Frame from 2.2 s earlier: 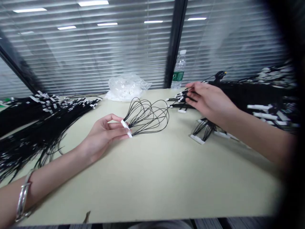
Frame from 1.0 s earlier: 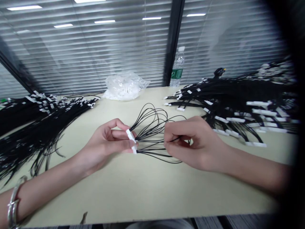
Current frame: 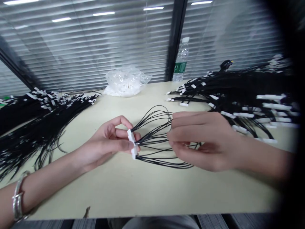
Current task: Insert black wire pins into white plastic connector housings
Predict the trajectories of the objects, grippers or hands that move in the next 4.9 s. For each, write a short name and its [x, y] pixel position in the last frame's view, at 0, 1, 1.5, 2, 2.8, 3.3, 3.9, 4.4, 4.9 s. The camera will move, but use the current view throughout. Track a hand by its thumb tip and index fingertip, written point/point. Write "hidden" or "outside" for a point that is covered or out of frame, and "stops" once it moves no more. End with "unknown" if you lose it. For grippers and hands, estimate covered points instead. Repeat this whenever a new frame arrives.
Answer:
left hand: [136, 145]/[132, 130] [138, 146]/[132, 132] [136, 146]/[132, 134] [135, 146]/[132, 134] [136, 145]/[135, 135] stops
right hand: [176, 142]/[181, 152] [172, 146]/[179, 155] [170, 146]/[179, 156] [176, 148]/[188, 158] [173, 146]/[187, 160] [175, 151]/[188, 164] [177, 156]/[192, 168] [175, 156]/[189, 169] [175, 155]/[188, 169]

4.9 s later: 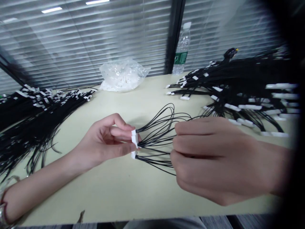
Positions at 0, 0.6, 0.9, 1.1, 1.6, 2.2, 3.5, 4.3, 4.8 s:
looped black wire harness with white connectors: [161, 139] [161, 139] [155, 139] [153, 136] [154, 134] [159, 135] [151, 119] [197, 93] [216, 72]
left hand: [133, 147]/[130, 135] [133, 148]/[130, 135] [134, 145]/[129, 133] [135, 145]/[129, 135] [136, 146]/[131, 135] [137, 147]/[133, 137] [127, 122]/[120, 113] [115, 110]/[117, 111] [115, 113]/[117, 112]
right hand: [175, 157]/[191, 174] [174, 153]/[187, 170] [163, 142]/[167, 146] [162, 141]/[164, 146] [165, 140]/[166, 148] [155, 150]/[159, 155] [166, 107]/[161, 112] [209, 57]/[197, 62] [255, 49]/[261, 36]

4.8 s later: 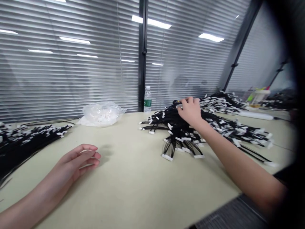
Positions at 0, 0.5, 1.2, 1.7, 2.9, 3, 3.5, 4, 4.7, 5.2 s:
looped black wire harness with white connectors: [167, 118] [163, 133] [155, 134] stops
left hand: [96, 151]/[98, 149] [95, 150]/[99, 150] [95, 157]/[109, 167] [102, 156]/[109, 160] [54, 130]/[94, 127] [57, 131]/[97, 131] [74, 138]/[99, 138] [76, 142]/[101, 140] [85, 100]/[94, 91] [92, 111]/[103, 105]
right hand: [180, 109]/[181, 103] [160, 121]/[161, 111] [97, 192]/[99, 199] [97, 184]/[100, 191] [134, 126]/[117, 129] [134, 126]/[115, 130] [128, 134]/[110, 137] [128, 137]/[111, 139] [129, 101]/[124, 92] [128, 110]/[124, 103]

